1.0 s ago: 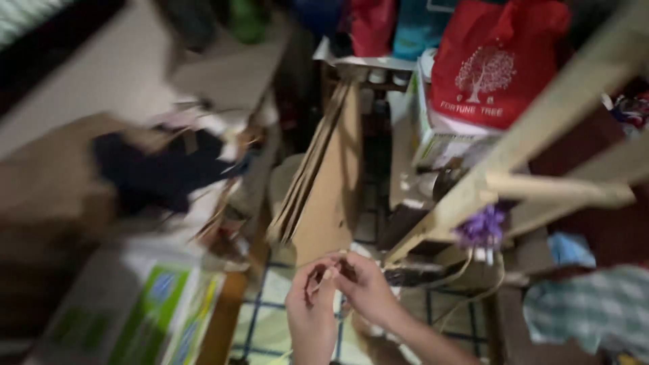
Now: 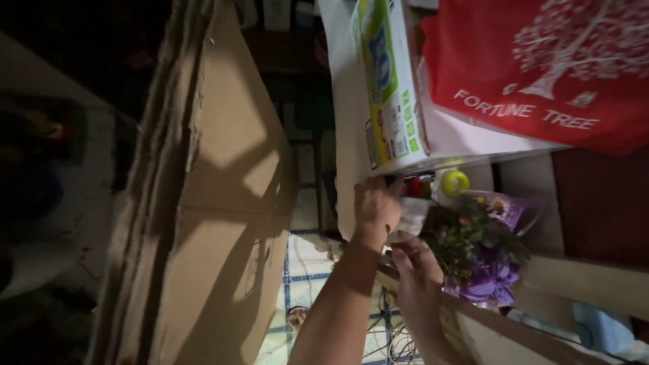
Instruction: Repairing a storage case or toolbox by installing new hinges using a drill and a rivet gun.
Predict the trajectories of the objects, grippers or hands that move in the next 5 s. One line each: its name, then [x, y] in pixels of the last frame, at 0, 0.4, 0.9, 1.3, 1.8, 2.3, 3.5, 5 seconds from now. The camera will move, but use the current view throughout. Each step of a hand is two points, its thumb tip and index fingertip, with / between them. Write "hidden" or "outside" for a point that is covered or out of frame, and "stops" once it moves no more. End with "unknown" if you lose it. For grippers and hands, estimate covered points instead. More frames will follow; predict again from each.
black marker pen: [414, 176] [411, 170] [390, 177] outside outside outside outside outside
left hand: [392, 194]/[395, 178] [390, 186]/[395, 170] [370, 190]/[362, 181] outside outside outside outside outside
right hand: [399, 250]/[400, 236] [399, 230]/[402, 215] [397, 233]/[402, 218] outside/[367, 350] outside outside outside outside

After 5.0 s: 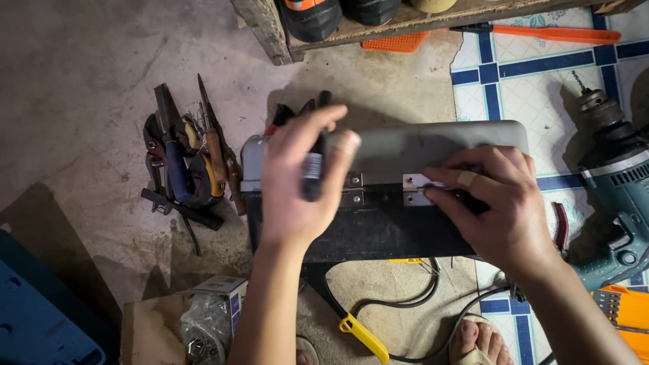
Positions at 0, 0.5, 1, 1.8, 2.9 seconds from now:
black marker pen: [316, 150] [299, 180] [383, 250] [346, 157] [387, 161]
silver metal hinge with empty holes: [426, 190] [424, 175] [426, 142] [426, 142] [457, 171]
black marker cap: [324, 101] [361, 173] [420, 219] [490, 273] [490, 273]
left hand: [348, 135]/[339, 110] [289, 149]/[332, 162] [399, 211]/[395, 226] [385, 136]/[379, 129] [432, 139]/[409, 150]
right hand: [432, 196]/[431, 174] [431, 182]/[431, 157] [423, 284]/[417, 274] [469, 234]/[473, 207] [477, 173]/[480, 150]

